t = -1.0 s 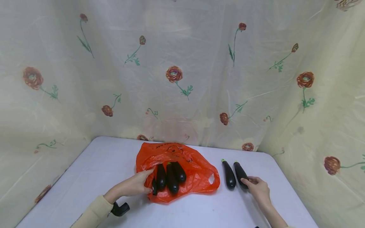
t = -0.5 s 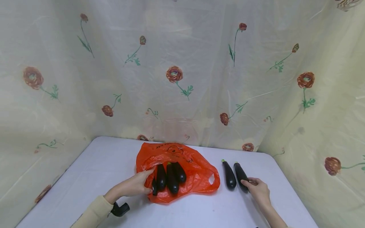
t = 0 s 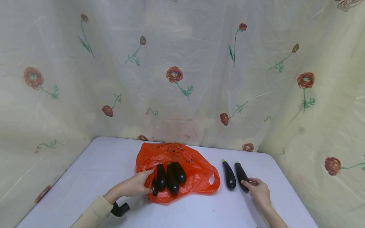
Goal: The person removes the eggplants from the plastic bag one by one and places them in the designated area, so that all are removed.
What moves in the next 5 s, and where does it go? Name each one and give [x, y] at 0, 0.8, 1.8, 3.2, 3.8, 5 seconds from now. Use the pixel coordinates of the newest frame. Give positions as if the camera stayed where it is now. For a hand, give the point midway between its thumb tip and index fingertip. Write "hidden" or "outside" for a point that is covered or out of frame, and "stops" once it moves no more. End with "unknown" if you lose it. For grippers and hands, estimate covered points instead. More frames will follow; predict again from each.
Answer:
right hand: [246, 176] [247, 175] [247, 170] [220, 161] [205, 164] [188, 174]

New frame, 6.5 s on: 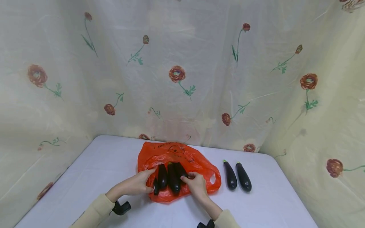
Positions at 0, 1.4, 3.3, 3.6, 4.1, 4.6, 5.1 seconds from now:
dark purple eggplant: [181, 172] [182, 174] [194, 178] [195, 178] [194, 182] [200, 181] [209, 182]
right hand: [189, 171] [192, 176] [206, 181] [208, 182] [211, 182] [216, 182] [225, 184]

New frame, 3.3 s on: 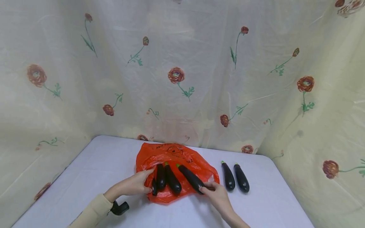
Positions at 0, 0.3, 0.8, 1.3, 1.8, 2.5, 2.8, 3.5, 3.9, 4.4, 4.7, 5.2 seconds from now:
dark purple eggplant: [192, 179] [193, 179] [192, 182] [199, 181] [207, 183] [224, 175] [235, 172] [251, 171] [256, 174] [257, 179] stops
right hand: [204, 181] [206, 182] [209, 183] [214, 183] [223, 185] [239, 180] [247, 178] [258, 175] [264, 177] [264, 182] [263, 184] [261, 185]

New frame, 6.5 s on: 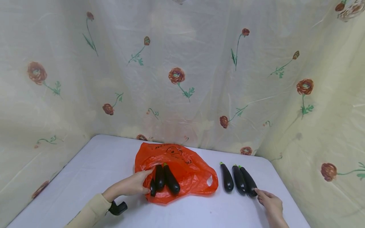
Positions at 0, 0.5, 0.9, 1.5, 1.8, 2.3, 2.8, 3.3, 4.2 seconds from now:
right hand: [257, 185] [258, 185] [260, 183] [259, 177] [257, 174] [248, 169] [236, 165] [223, 164] [201, 170]

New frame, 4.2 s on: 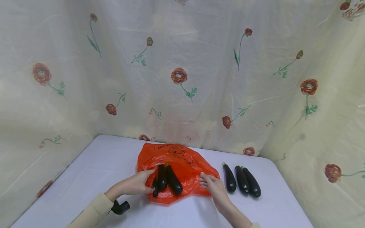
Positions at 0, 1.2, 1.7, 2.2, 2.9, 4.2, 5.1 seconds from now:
dark purple eggplant: [174, 180] [174, 180] [174, 180] [173, 180] [174, 180] [177, 180] [182, 188]
right hand: [204, 170] [186, 173] [183, 174] [181, 177] [180, 178] [184, 180] [190, 187]

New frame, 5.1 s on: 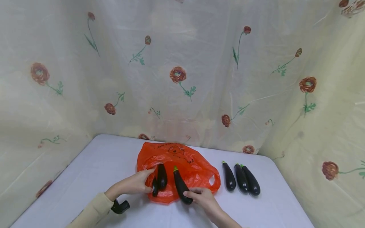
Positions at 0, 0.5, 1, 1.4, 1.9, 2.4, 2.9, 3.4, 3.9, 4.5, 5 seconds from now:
dark purple eggplant: [182, 187] [185, 189] [192, 189] [200, 189] [221, 191] [228, 193] [232, 199] [235, 205] [234, 207] stops
right hand: [189, 186] [193, 188] [200, 189] [208, 189] [226, 191] [233, 193] [238, 200] [240, 207] [239, 208] stops

